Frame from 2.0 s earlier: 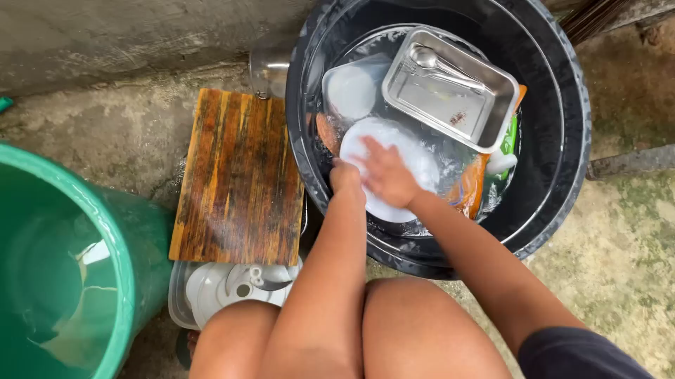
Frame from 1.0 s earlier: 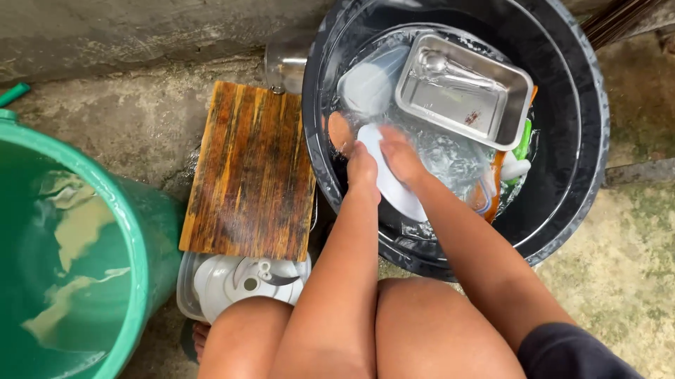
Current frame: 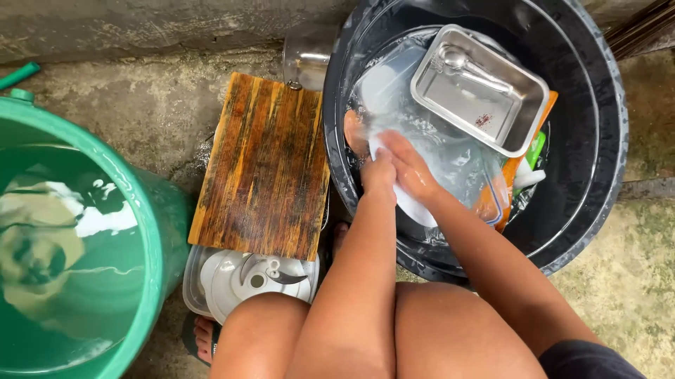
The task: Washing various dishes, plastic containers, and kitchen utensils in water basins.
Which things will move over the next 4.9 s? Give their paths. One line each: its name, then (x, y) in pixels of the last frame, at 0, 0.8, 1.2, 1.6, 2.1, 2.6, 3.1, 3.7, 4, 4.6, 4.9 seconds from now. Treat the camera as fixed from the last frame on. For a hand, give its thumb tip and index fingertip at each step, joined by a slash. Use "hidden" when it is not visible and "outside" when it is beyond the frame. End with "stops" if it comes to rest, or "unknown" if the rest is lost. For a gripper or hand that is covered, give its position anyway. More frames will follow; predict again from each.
blue plate with white underside: (403, 184) (447, 110) (113, 8) outside outside outside (35, 258) (40, 250) (9, 269) (31, 261) (48, 253)
left hand: (383, 149)/(386, 148) (402, 113)/(394, 121) outside/(7, 115) outside outside outside outside/(12, 268) outside/(18, 278) outside/(6, 282) outside/(14, 283) outside/(15, 279)
right hand: (387, 155)/(382, 137) (498, 129)/(462, 111) outside outside outside outside (33, 307)/(56, 241) outside outside outside outside

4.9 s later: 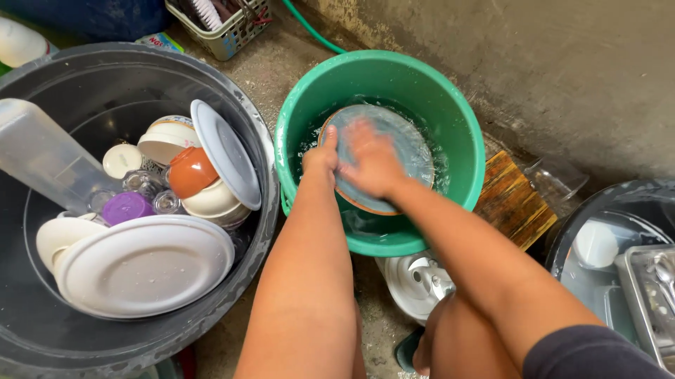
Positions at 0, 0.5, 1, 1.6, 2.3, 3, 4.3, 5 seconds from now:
blue plate with white underside: (377, 159) (373, 148) (343, 118) (359, 158) (369, 145) (364, 173) (146, 124) (244, 155)
left hand: (334, 127)/(330, 153) (330, 134)/(323, 154) (316, 96)/(354, 106) (311, 132)/(319, 145) (308, 124)/(306, 151) (359, 137)/(322, 125) (102, 100)/(122, 121) (225, 101)/(175, 98)
right hand: (345, 159)/(365, 124) (407, 135)/(410, 138) (365, 139)/(351, 116) (343, 173)/(352, 138) (407, 89)/(406, 108) (369, 131)/(378, 142) (414, 107)/(416, 97) (441, 123)/(445, 107)

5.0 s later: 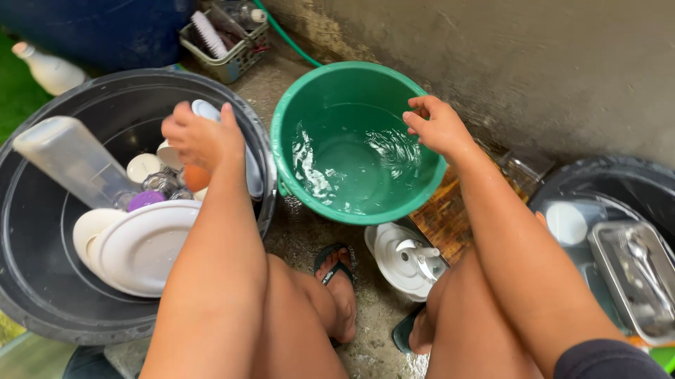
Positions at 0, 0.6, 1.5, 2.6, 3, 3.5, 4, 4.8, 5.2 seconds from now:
clear rectangular plastic container: hidden hidden (571, 282) (596, 290) (563, 289) (566, 290) (667, 275) (351, 137) (358, 141)
left hand: (224, 108)/(183, 107) (526, 164)/(519, 148) (555, 281)/(546, 271) (599, 252)/(563, 267) (576, 256)/(555, 268) (574, 258)/(548, 247) (671, 256)/(633, 250) (328, 146)/(319, 129) (336, 154)/(326, 140)
right hand: (407, 115)/(411, 103) (558, 171)/(565, 161) (576, 305)/(610, 296) (665, 304)/(628, 305) (571, 279)/(581, 302) (573, 296)/(570, 289) outside (368, 188)/(351, 164) (366, 207)/(344, 184)

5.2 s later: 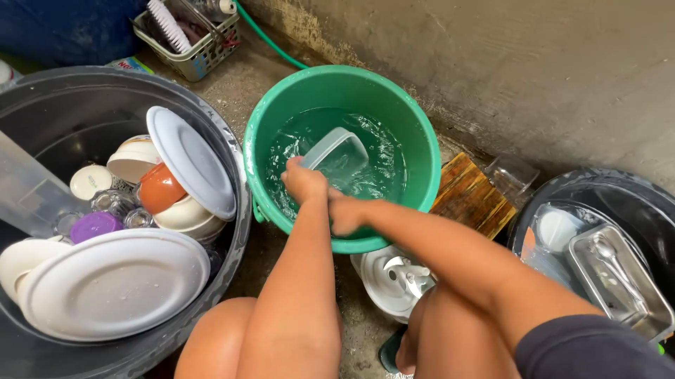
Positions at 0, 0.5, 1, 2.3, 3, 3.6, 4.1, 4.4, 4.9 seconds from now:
clear rectangular plastic container: (335, 158) (333, 162) (330, 180) (327, 157) (339, 156) (340, 175) (329, 172) (343, 157) (275, 89)
left hand: (312, 172)/(300, 157) (314, 174)/(312, 178) (326, 174)/(314, 180) (300, 167)/(300, 166) (297, 152)/(321, 158) (307, 160)/(311, 169) (303, 163)/(307, 162) (304, 150)/(328, 151) (260, 93)/(282, 124)
right hand: (345, 229)/(321, 203) (329, 202)/(329, 193) (371, 202)/(368, 204) (348, 195)/(336, 172) (321, 195)/(318, 186) (385, 139)/(395, 143) (334, 156)/(335, 146) (367, 112)/(362, 129) (383, 109)/(377, 112)

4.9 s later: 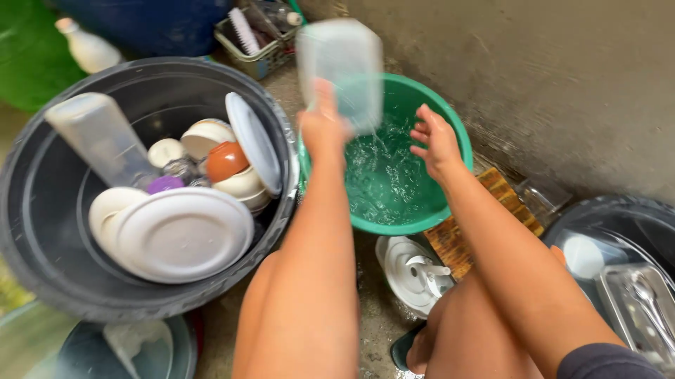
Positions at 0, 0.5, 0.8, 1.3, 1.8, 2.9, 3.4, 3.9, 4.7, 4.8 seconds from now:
clear rectangular plastic container: (341, 77) (200, 149) (201, 154) (227, 155) hidden hidden hidden hidden hidden hidden
blue plate with brown rim: hidden hidden hidden hidden hidden (594, 259) (594, 265) (559, 285) (568, 268) (560, 272)
clear square plastic tub: (584, 257) (584, 257) (584, 257) (584, 257) (584, 257) (620, 299) (643, 298) outside stops
left hand: (326, 81)/(337, 111) (203, 153)/(233, 149) (216, 122)/(200, 138) (440, 120)/(433, 120) (576, 245)/(561, 242) (591, 281)/(574, 271) (591, 301)/(576, 282) (571, 296)/(553, 287) (571, 282)/(537, 273) (567, 274)/(530, 265)
right hand: (425, 110)/(418, 113) (397, 128)/(398, 125) (422, 121)/(422, 118) (533, 180)/(541, 174) (563, 309)/(581, 300) (615, 341)/(577, 305) (568, 301)/(577, 304) (551, 279)/(557, 277) (532, 291)/(543, 283) (535, 294)/(546, 283)

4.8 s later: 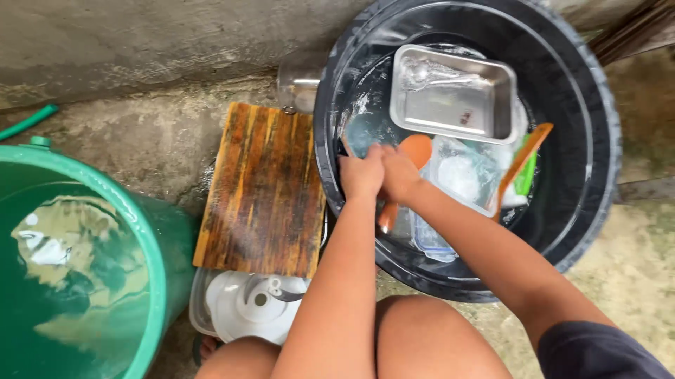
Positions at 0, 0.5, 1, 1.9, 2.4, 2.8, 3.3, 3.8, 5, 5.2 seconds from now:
blue plate with brown rim: (371, 142) (390, 181) (391, 182) (375, 141) (357, 108) (357, 107) (360, 113) (400, 176) (402, 175) (406, 178)
clear square plastic tub: (462, 176) (462, 176) (462, 176) (462, 176) (462, 176) (463, 156) (486, 168) stops
left hand: (375, 143)/(350, 158) (373, 150)/(373, 160) (365, 153)/(363, 161) (365, 140)/(357, 148) (341, 122)/(325, 115) (332, 121)/(318, 114) (332, 122)/(320, 116) (369, 164)/(366, 157) (369, 164)/(369, 169) (369, 162)/(370, 167)
right hand: (372, 186)/(372, 165) (382, 189)/(379, 162) (400, 203)/(394, 173) (413, 215)/(402, 193) (424, 202)/(417, 169) (452, 184)/(465, 184) (450, 175)/(449, 177) (423, 167)/(439, 139) (381, 171)/(390, 148) (400, 168)/(406, 147)

